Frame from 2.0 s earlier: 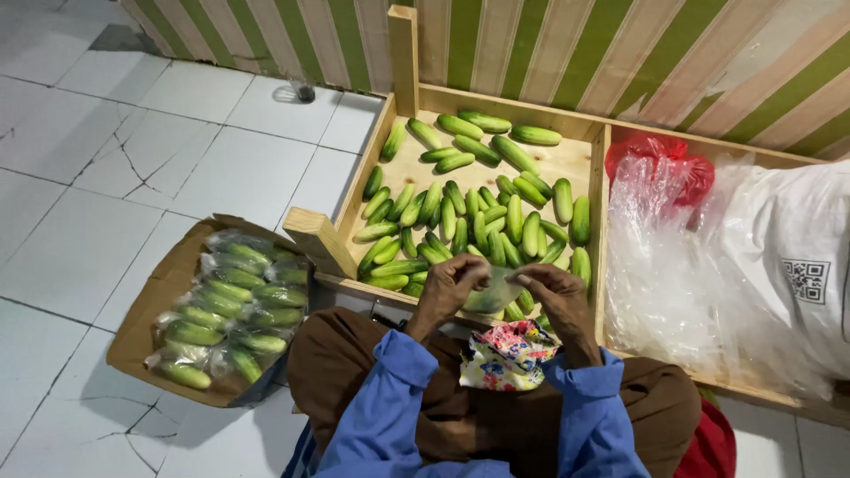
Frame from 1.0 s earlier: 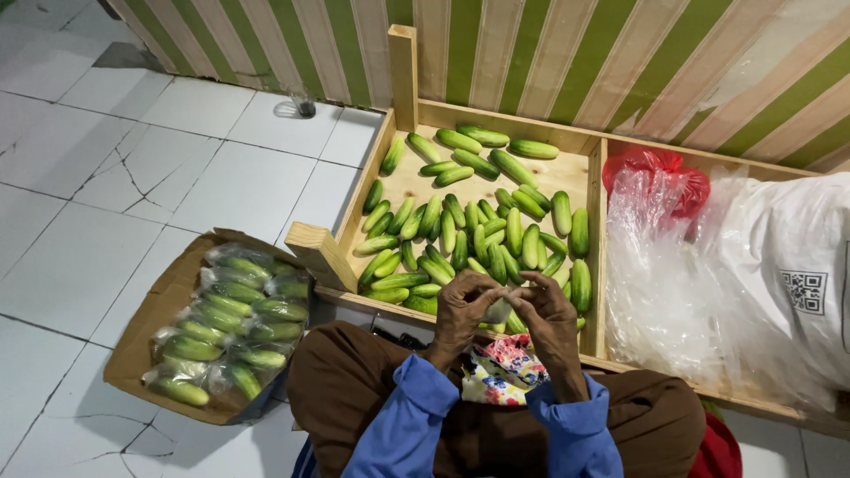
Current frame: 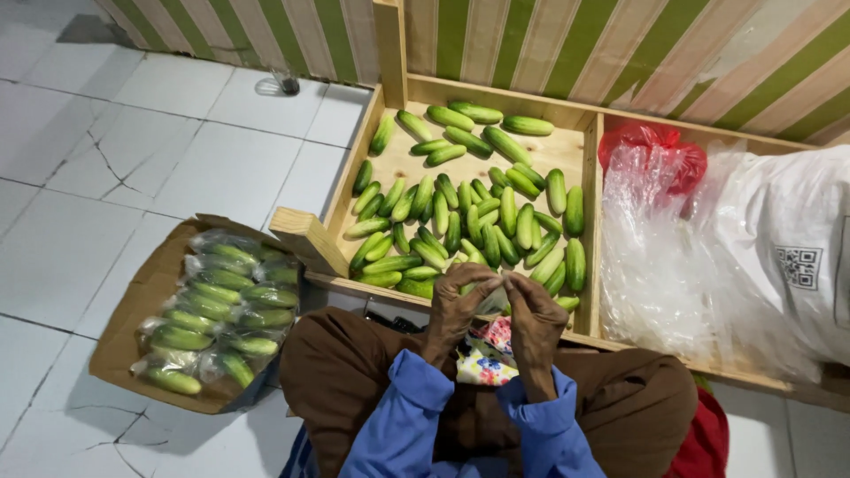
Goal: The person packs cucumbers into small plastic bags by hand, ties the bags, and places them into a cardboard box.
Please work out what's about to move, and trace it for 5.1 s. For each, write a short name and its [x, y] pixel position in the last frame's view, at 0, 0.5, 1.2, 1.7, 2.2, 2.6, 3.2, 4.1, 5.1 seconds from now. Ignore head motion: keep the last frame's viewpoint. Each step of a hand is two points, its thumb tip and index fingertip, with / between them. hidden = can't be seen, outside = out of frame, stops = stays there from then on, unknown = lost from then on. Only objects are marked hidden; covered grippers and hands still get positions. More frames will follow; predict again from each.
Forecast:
cucumber in a clear plastic bag: [493, 299] [484, 307] [467, 334] [467, 323] [466, 316] [479, 320] [470, 314] [463, 301] [448, 297]
left hand: [500, 281]/[501, 277] [495, 284]/[495, 274] [501, 318]/[500, 275] [497, 300]/[497, 295] [486, 295]/[487, 293] [488, 291]/[492, 290] [494, 291]/[496, 281] [462, 316]/[475, 322] [444, 312]/[452, 307]
right hand: [503, 281]/[506, 276] [501, 289]/[506, 282] [493, 317]/[495, 306] [496, 319]/[494, 286] [515, 285]/[514, 273] [494, 300]/[496, 282] [492, 296]/[497, 289] [475, 345]/[477, 344] [486, 327]/[479, 315]

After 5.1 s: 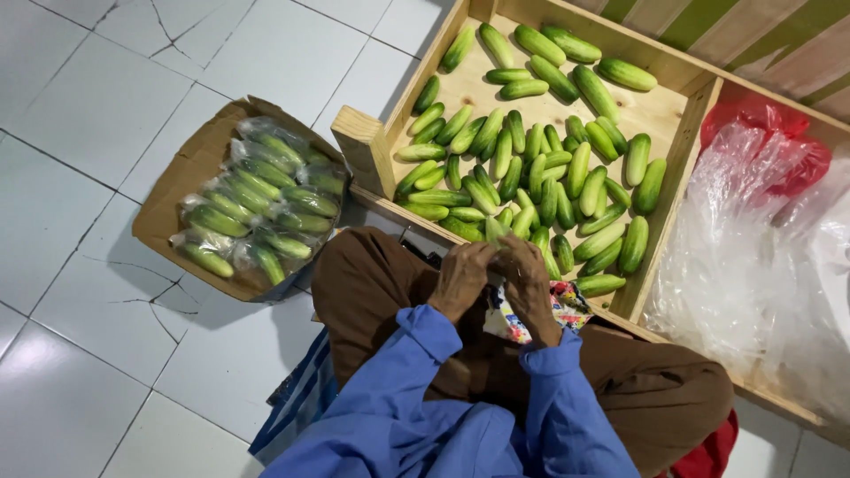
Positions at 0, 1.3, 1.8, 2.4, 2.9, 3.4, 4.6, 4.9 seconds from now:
cucumber in a clear plastic bag: [495, 242] [512, 257] [510, 247] [498, 240] [491, 250] [485, 256] [474, 236] [452, 238]
left hand: [489, 256]/[499, 253] [511, 250]/[516, 233] [510, 235]/[512, 230] [500, 218]/[496, 211] [494, 217]/[497, 220] [494, 215]/[490, 216] [483, 230]/[480, 210] [453, 221]/[452, 219]
right hand: [526, 281]/[520, 267] [516, 246]/[519, 252] [508, 250]/[510, 238] [508, 232]/[507, 227] [504, 230]/[497, 228] [498, 231]/[496, 233] [485, 219]/[489, 213] [467, 215]/[471, 209]

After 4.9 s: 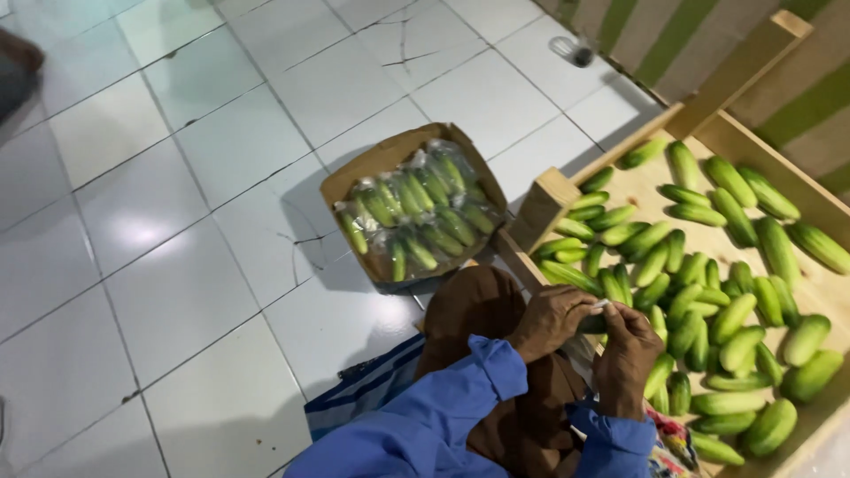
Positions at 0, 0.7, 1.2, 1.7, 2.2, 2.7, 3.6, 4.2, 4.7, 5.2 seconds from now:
cucumber in a clear plastic bag: [592, 321] [436, 240] [392, 260] [389, 257] [395, 252] [388, 254] [379, 270] stops
left hand: [599, 306]/[596, 304] [420, 212]/[422, 213] [375, 232]/[374, 235] [374, 233]/[363, 228] [375, 233]/[366, 232] [363, 233]/[356, 229] [374, 214]/[370, 225] [476, 273]/[479, 270] [628, 365]/[632, 357] [628, 369]/[650, 365]
right hand: [608, 307]/[614, 303] [438, 261]/[458, 236] [400, 282]/[400, 245] [387, 281]/[389, 261] [383, 280]/[395, 279] [387, 278]/[395, 270] [404, 277]/[407, 264] [477, 303]/[484, 281] [634, 380]/[659, 370] [631, 379]/[655, 375]

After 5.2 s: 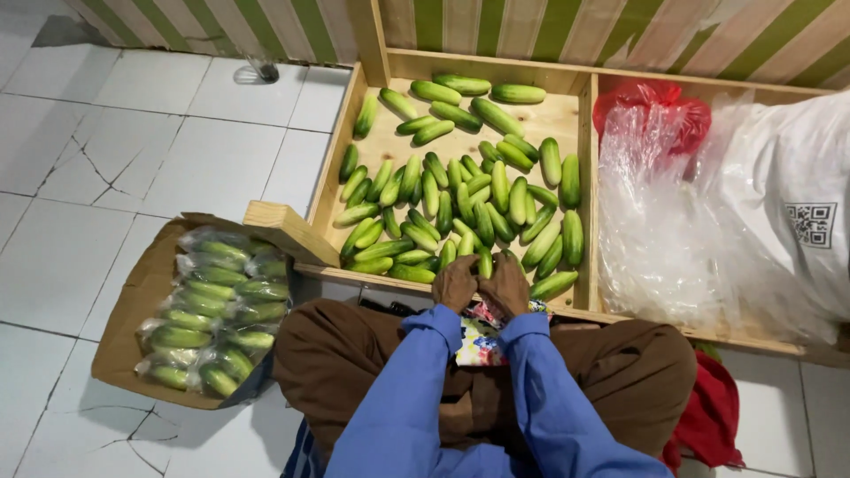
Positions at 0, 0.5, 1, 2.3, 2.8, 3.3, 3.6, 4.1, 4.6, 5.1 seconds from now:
floral cloth: [486, 335] [486, 335] [494, 363] [490, 293] [488, 297] [487, 304] [469, 321] [498, 295] [482, 332] [486, 343]
green cucumber: [485, 263] [485, 263] [467, 264] [478, 300] [477, 296] [480, 295] [475, 278] [485, 276] [460, 275] [471, 268]
left hand: [469, 272]/[478, 257] [486, 263]/[472, 257] [475, 251]/[460, 249] [479, 273]/[493, 264] [479, 265]/[489, 260] [469, 270]/[480, 265] [458, 270]/[473, 263] [459, 275]/[474, 260] [440, 257]/[479, 267] [460, 251]/[477, 260]
right hand: [478, 276]/[492, 259] [483, 274]/[490, 250] [464, 344]/[489, 319] [499, 286]/[508, 269] [499, 294]/[505, 280] [508, 298]/[504, 288] [482, 317]/[483, 299] [502, 364]/[506, 348] [482, 335]/[488, 337] [507, 338]/[506, 330]

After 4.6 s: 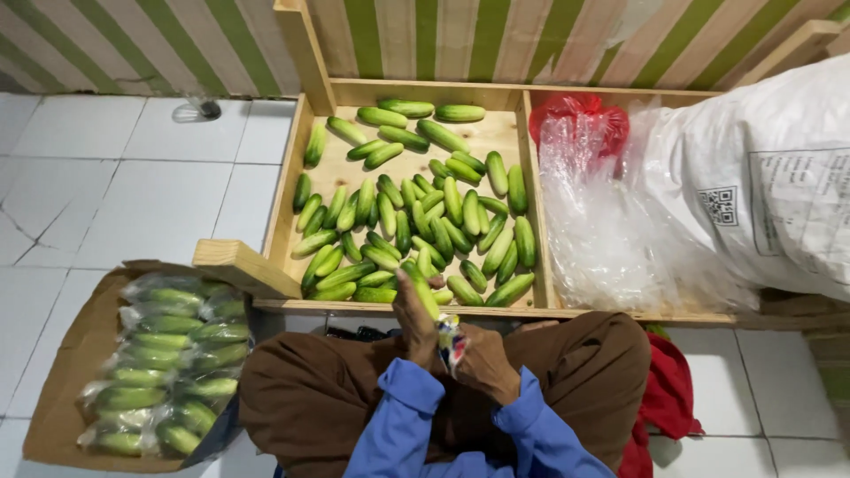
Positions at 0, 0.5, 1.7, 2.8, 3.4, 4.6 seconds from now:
floral cloth: [450, 343] [461, 353] hidden [457, 368] stops
green cucumber: [420, 289] [432, 281] [549, 244] [438, 269] [497, 267] [493, 251]
small clear plastic bag: hidden hidden hidden [426, 239] [433, 252] [447, 248]
left hand: [397, 274]/[437, 279] [416, 265]/[435, 273] [549, 223]/[558, 236] [446, 266]/[441, 255] [433, 274]/[436, 261] [460, 275]/[448, 260]
right hand: [450, 346]/[456, 346] [474, 345]/[472, 337] [616, 224]/[622, 204] [440, 289]/[444, 271] [481, 265]/[481, 253] [464, 264]/[477, 244]

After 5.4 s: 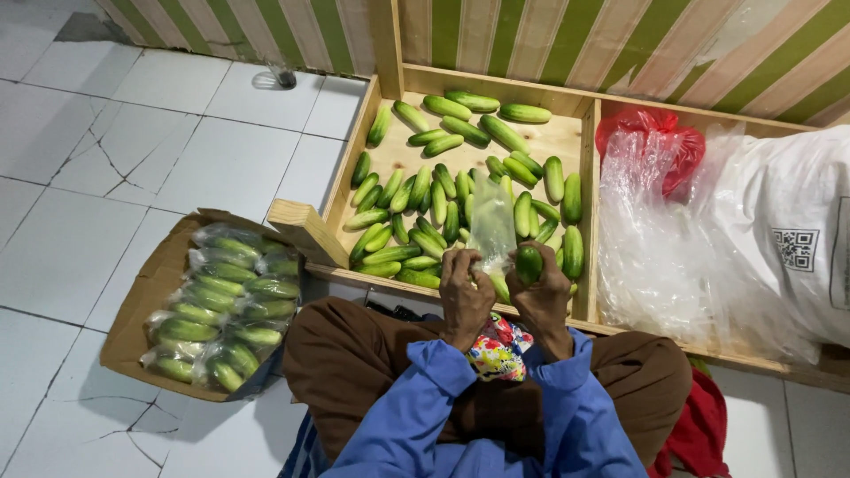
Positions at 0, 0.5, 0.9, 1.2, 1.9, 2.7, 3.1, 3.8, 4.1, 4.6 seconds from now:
green cucumber: [529, 264] [569, 258] [545, 256] [512, 268] [498, 276] [499, 288] [501, 282] [495, 279] stops
small clear plastic bag: [491, 223] [489, 251] [497, 253] [460, 242] [495, 270] [504, 283] [504, 279] [496, 274] stops
left hand: [476, 272]/[480, 261] [478, 258]/[479, 253] [490, 250]/[488, 252] [494, 258]/[497, 252] [493, 248]/[501, 246] [496, 269]/[498, 265] [486, 265]/[490, 264] [495, 272]/[485, 255] [498, 252]/[487, 256] [501, 254]/[492, 258]
right hand: [512, 269]/[520, 248] [550, 255]/[555, 244] [538, 270]/[555, 229] [508, 283]/[520, 262] [494, 291]/[497, 278] [533, 278]/[536, 254] [537, 268]/[533, 260] [514, 264]/[516, 256] [507, 263]/[514, 253] [507, 269]/[519, 242]

